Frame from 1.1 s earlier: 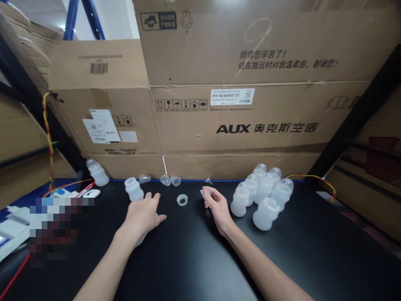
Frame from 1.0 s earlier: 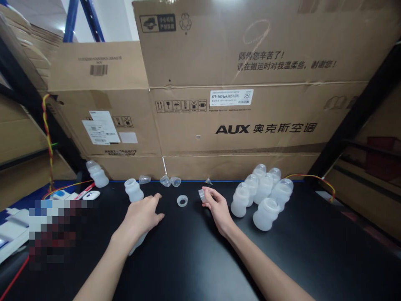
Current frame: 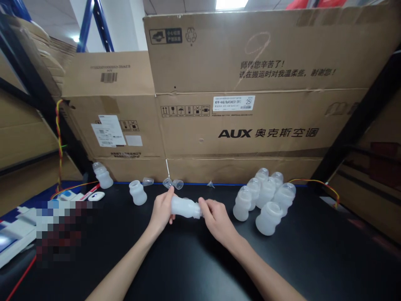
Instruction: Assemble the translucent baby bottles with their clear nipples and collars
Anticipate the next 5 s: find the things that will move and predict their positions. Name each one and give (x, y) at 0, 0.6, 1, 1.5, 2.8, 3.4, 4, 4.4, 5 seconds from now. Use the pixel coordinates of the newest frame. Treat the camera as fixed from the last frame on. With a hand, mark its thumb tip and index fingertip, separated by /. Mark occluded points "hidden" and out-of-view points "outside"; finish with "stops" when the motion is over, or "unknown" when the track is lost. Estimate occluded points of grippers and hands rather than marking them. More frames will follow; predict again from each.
translucent baby bottle: (185, 207) (183, 206) (185, 207) (201, 214) (198, 207) (190, 212) (201, 192) (192, 193) (192, 193)
clear nipple with collar: (200, 210) (202, 207) (204, 208) (210, 200) (188, 201) (189, 198) (210, 182) (197, 183) (197, 183)
clear dome cap: (179, 184) (179, 184) (179, 184) (179, 184) (184, 200) (186, 194) (211, 179) (198, 180) (198, 180)
clear dome cap: (167, 182) (167, 182) (167, 182) (167, 182) (167, 182) (167, 182) (169, 186) (174, 188) (189, 209)
left hand: (174, 186)/(178, 202) (176, 189)/(179, 199) (176, 194)/(181, 201) (178, 191)/(177, 179) (184, 199)/(183, 206) (183, 198)/(185, 187) (170, 189)/(169, 182) (178, 190)/(175, 190) (194, 216)/(189, 208)
right hand: (200, 202)/(203, 217) (203, 198)/(197, 209) (201, 198)/(205, 211) (203, 202)/(205, 198) (195, 215)/(198, 197) (195, 208)/(192, 211) (206, 202)/(215, 184) (207, 200)/(219, 185) (200, 211)/(201, 196)

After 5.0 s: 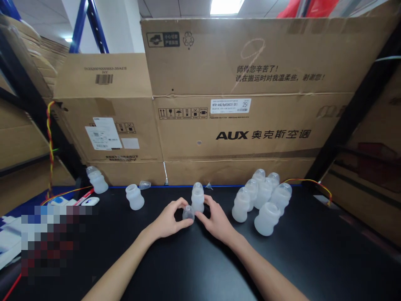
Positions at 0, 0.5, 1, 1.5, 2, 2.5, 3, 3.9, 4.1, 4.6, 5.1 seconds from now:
clear dome cap: (188, 213) (173, 202) (175, 203) (172, 202) (173, 199) (173, 199) (173, 199) (173, 199) (173, 199) (173, 200) (282, 197)
translucent collar ring: (180, 212) (180, 212) (180, 212) (180, 212) (179, 222) (181, 209) (194, 207) (193, 204) (194, 207) (202, 211) hidden
clear silicone nipple: (209, 186) (209, 186) (210, 188) (211, 191) (203, 201) (200, 203) (194, 210) (187, 210) (187, 212) (193, 209) (190, 217)
left hand: (193, 220)/(188, 211) (177, 206)/(175, 200) (176, 208)/(177, 198) (175, 206)/(174, 200) (189, 229)/(187, 227) (183, 200)/(186, 208) (185, 202)/(190, 205) (194, 214)/(195, 203) (194, 216)/(196, 205) (175, 198)/(172, 195) (295, 199)/(279, 192)
right hand: (199, 214)/(200, 199) (204, 206)/(208, 204) (210, 195)/(206, 185) (208, 191)/(211, 193) (203, 204)/(204, 207) (201, 202)/(197, 205) (194, 208)/(187, 213) (193, 213)/(186, 214) (190, 219)/(183, 219) (195, 206)/(195, 211) (189, 210)/(193, 217)

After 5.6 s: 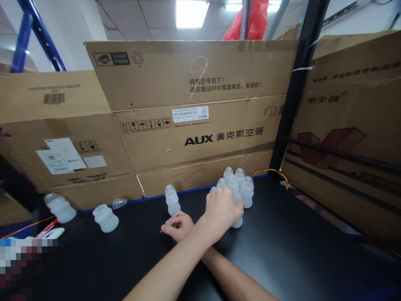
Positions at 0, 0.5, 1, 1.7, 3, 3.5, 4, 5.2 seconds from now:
clear dome cap: (237, 199) (256, 208) stops
translucent collar ring: hidden hidden (177, 230) (187, 249) hidden (161, 233) (210, 221) (171, 253)
clear silicone nipple: (162, 231) (169, 226) (176, 221) (195, 242) hidden (161, 231) (204, 217) (166, 248)
translucent baby bottle: (106, 218) (106, 218) (118, 218) (173, 255) hidden (158, 241) (224, 234) (180, 257)
translucent baby bottle with nipple: (237, 217) (223, 252) (223, 252) (223, 252) (223, 252) (223, 252) (215, 203) (222, 205)
clear dome cap: (119, 203) (119, 203) (119, 203) (119, 203) (119, 203) (119, 203) (119, 203) (151, 245)
left hand: (241, 203)/(232, 205) (194, 186)/(189, 171) (126, 212)/(115, 209) (180, 263)/(179, 256) unknown

